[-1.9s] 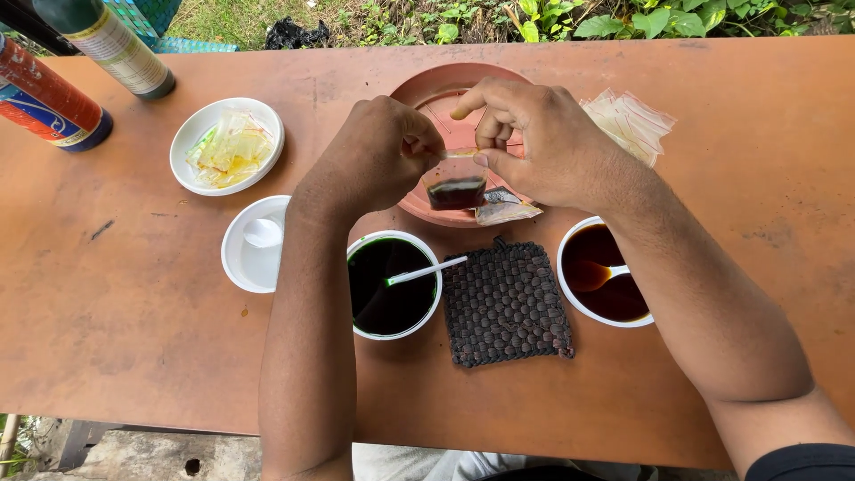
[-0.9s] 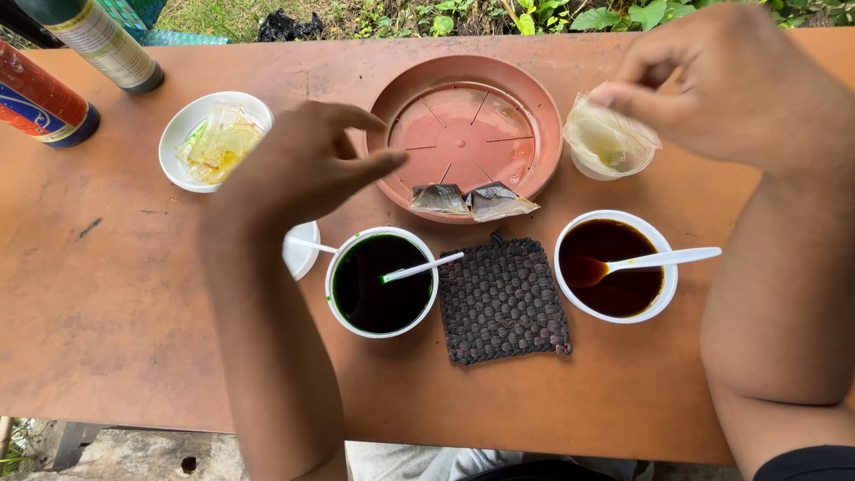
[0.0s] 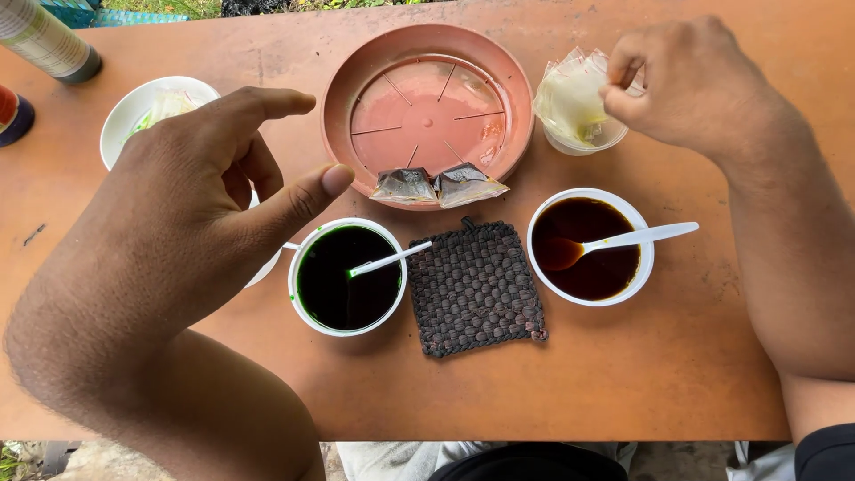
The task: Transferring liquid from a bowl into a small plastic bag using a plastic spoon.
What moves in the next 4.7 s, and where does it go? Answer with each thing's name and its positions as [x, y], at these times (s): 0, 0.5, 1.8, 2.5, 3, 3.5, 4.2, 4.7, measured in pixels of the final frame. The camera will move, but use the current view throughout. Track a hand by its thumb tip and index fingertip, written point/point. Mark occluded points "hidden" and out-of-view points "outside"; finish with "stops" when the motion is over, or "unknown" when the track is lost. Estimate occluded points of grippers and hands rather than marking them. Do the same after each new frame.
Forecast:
empty clear zip bag: hidden [556, 196] [558, 136] [579, 94] [553, 172] [552, 176] [538, 175] [546, 170]
left hand: [345, 177]/[317, 116] [532, 158]/[474, 222] [552, 153]/[521, 186] [580, 177]/[568, 179] [565, 183]/[575, 103] [566, 186]/[572, 101] [533, 185]/[570, 89] [527, 203]/[564, 99]
right hand: [615, 90]/[619, 94] [578, 165]/[575, 153] [526, 188]/[556, 171] [556, 171]/[584, 168] [549, 193]/[570, 181] [560, 183]/[568, 186] [547, 194]/[556, 182] [584, 146]/[580, 158]

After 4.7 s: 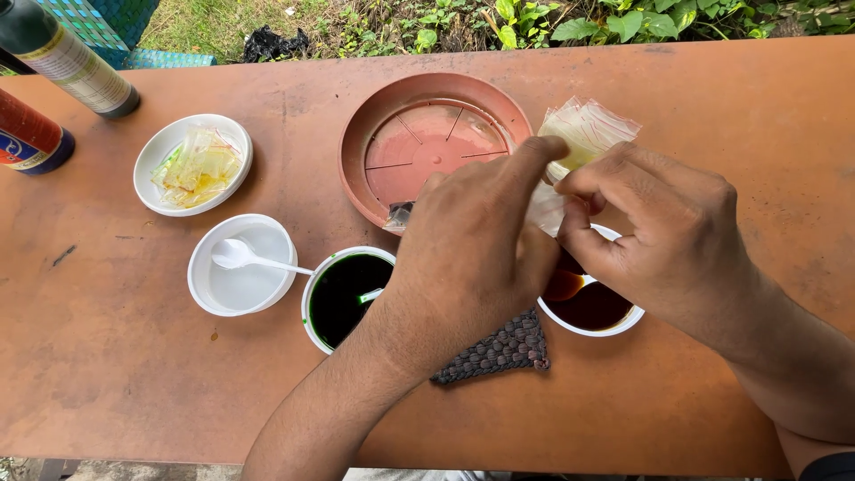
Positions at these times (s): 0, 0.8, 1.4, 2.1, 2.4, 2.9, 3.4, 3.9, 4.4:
empty clear zip bag: [545, 208] [567, 231] [581, 236] [581, 217] [585, 198] [621, 215] [612, 237] [591, 226] [601, 235]
left hand: [528, 237]/[560, 149] [604, 249]/[547, 204] [591, 232]/[562, 217] [519, 212]/[467, 243] [565, 280]/[558, 115] [579, 188]/[613, 169] [604, 228]/[607, 181] [627, 279]/[591, 159] [637, 265]/[607, 178]
right hand: [579, 188]/[575, 198] [605, 238]/[566, 248] [553, 308]/[587, 278] [646, 239]/[550, 244] [600, 233]/[529, 212] [591, 249]/[607, 279] [574, 276]/[585, 279] [584, 286]/[560, 266] [564, 294]/[592, 286]

